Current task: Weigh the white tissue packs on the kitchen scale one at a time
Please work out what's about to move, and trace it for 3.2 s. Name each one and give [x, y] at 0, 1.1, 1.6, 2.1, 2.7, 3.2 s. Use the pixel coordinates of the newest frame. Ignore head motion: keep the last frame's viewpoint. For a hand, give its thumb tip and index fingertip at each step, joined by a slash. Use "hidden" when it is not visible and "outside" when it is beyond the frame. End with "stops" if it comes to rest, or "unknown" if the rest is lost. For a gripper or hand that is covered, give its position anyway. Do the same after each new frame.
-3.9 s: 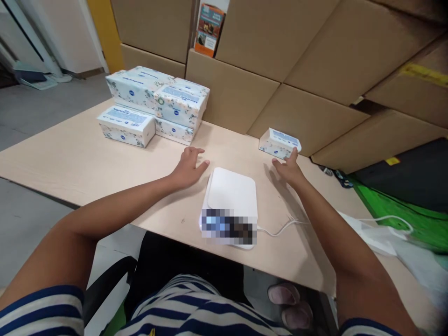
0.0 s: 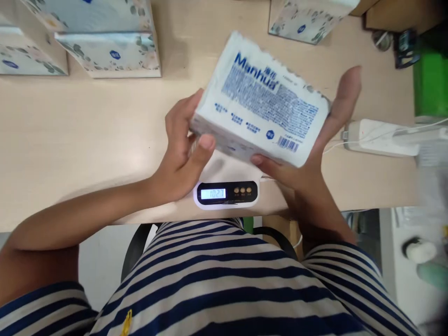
white floral tissue pack: [260, 105] [248, 114] [248, 114] [248, 117] [265, 119] outside
left hand: [215, 148]/[212, 104] [133, 121]/[151, 87] [136, 121]/[153, 86] [188, 149]/[190, 106] [196, 156]/[206, 114] [187, 133]/[189, 110]

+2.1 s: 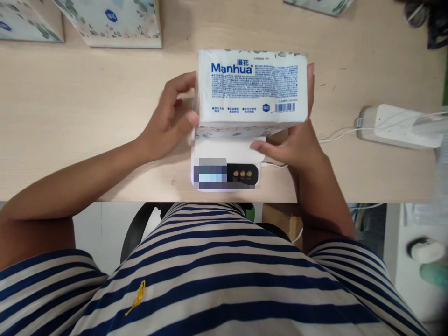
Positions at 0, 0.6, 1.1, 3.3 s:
white floral tissue pack: [252, 92] [263, 94] outside outside
left hand: [184, 123]/[189, 76] [194, 133]/[205, 83] [185, 109]/[189, 85] [81, 18]/outside
right hand: [257, 157]/[298, 62] [264, 143]/[425, 2] outside outside

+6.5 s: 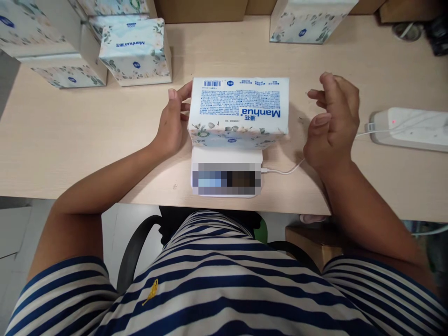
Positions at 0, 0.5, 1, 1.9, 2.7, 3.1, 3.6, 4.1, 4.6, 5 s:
white floral tissue pack: [239, 111] [239, 111] [239, 111] [239, 111] [239, 111] [239, 111] [236, 87] [298, 30] [296, 28] [289, 31]
right hand: [310, 131]/[327, 79] [313, 128]/[326, 78] [313, 127]/[326, 79] [310, 131]/[323, 82] [315, 129]/[323, 81] [289, 149]/[318, 83] [252, 113]/[274, 25] [299, 46]/[324, 9] [285, 55]/[296, 29] [293, 58]/[304, 27]

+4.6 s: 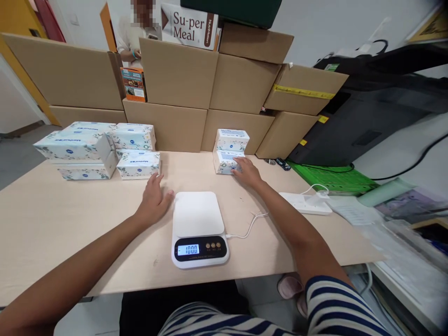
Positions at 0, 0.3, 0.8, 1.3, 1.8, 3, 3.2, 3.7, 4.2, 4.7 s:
white floral tissue pack: [139, 164] [139, 164] [144, 169] [148, 171] [181, 170] [212, 196] stops
left hand: [171, 190]/[163, 175] [154, 181]/[133, 165] [126, 168]/[115, 168] [127, 168]/[131, 175] [159, 201]/[156, 163] [151, 187]/[159, 174] [158, 187]/[165, 175] stops
right hand: [230, 169]/[231, 160] [234, 170]/[234, 159] [223, 167]/[226, 157] [151, 151]/[146, 162] [215, 168]/[196, 167] [255, 194]/[245, 182] stops

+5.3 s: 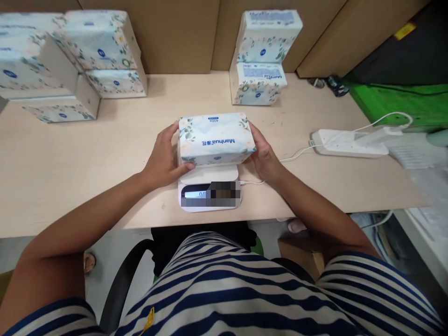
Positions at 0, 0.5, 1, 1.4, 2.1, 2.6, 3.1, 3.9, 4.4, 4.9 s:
white floral tissue pack: [216, 139] [216, 144] [293, 45] [259, 64] [262, 59] stops
white floral tissue pack: [31, 65] [31, 65] [31, 65] [31, 65] [31, 65] [31, 65] [31, 65] outside [222, 97] [210, 139]
left hand: [191, 176]/[178, 124] [189, 178]/[179, 129] [177, 149]/[177, 130] [170, 139]/[173, 129] [167, 134]/[167, 123] [175, 141]/[169, 128] outside outside [169, 153]/[160, 84] [173, 178]/[172, 136]
right hand: [262, 150]/[233, 117] [226, 172]/[240, 115] [312, 42]/[314, 36] [269, 65]/[286, 46] [254, 86]/[290, 44] [244, 145]/[269, 109] [229, 152]/[253, 113] outside [220, 141]/[262, 59] [225, 165]/[232, 120]

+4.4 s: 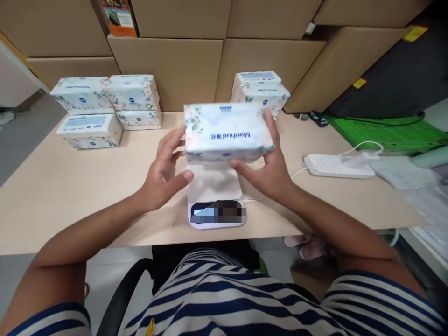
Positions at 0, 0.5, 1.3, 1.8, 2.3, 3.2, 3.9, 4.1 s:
white floral tissue pack: [227, 132] [218, 161] [225, 158] [225, 158] [218, 159] [256, 134] [251, 131] [250, 133]
left hand: [192, 175]/[186, 127] [188, 197]/[188, 161] [178, 179]/[183, 153] [180, 179]/[185, 155] [196, 191]/[201, 158] [184, 182]/[184, 158] [186, 183]/[189, 164] [185, 181]/[187, 162]
right hand: [228, 166]/[256, 110] [233, 185]/[236, 148] [261, 173]/[259, 138] [260, 170]/[255, 139] [251, 185]/[244, 145] [259, 144]/[273, 122] [253, 145]/[251, 132] [250, 150]/[247, 136]

